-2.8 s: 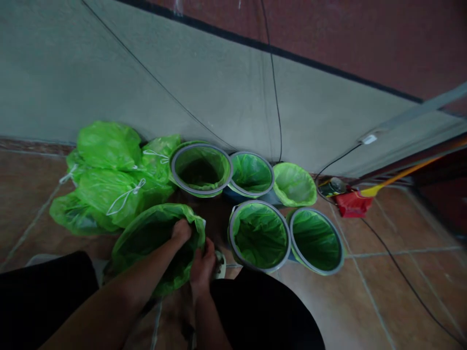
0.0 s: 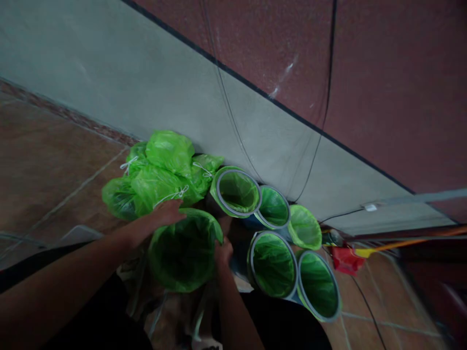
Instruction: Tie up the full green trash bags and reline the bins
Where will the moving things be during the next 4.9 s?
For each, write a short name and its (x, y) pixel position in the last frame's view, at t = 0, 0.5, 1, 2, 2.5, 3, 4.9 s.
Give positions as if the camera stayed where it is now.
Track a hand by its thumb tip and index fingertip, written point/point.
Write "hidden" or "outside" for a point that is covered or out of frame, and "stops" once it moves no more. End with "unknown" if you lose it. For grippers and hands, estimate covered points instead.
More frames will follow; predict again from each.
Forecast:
open green trash bag liner: (185, 250) (179, 253) (177, 254) (175, 254) (176, 258) (177, 259) (181, 252)
left hand: (184, 216)/(181, 203) (181, 207)/(181, 210) (174, 220)/(178, 217) (165, 225)/(165, 225) (166, 227)/(167, 213) unknown
right hand: (219, 238)/(217, 238) (214, 220)/(211, 218) (209, 231)/(213, 222) (193, 219)/(191, 216) (202, 230)/(208, 218) (197, 220)/(194, 220) (213, 240)/(224, 230)

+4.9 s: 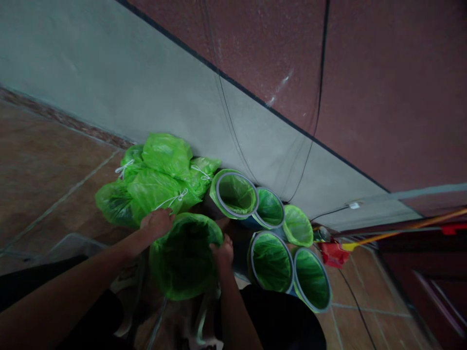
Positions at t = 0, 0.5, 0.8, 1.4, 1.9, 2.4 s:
gray plastic bin rim ring: (237, 194) (237, 194) (237, 194) (237, 195) (230, 203) (197, 248)
left hand: (173, 214)/(171, 214) (184, 218)/(183, 219) (182, 228)/(184, 221) (188, 220)/(188, 206) (186, 192)/(185, 195) (180, 219)/(178, 221)
right hand: (215, 242)/(224, 232) (205, 220)/(203, 216) (208, 227)/(207, 224) (238, 213)/(235, 216) (237, 234)/(234, 240) (225, 270)/(222, 267)

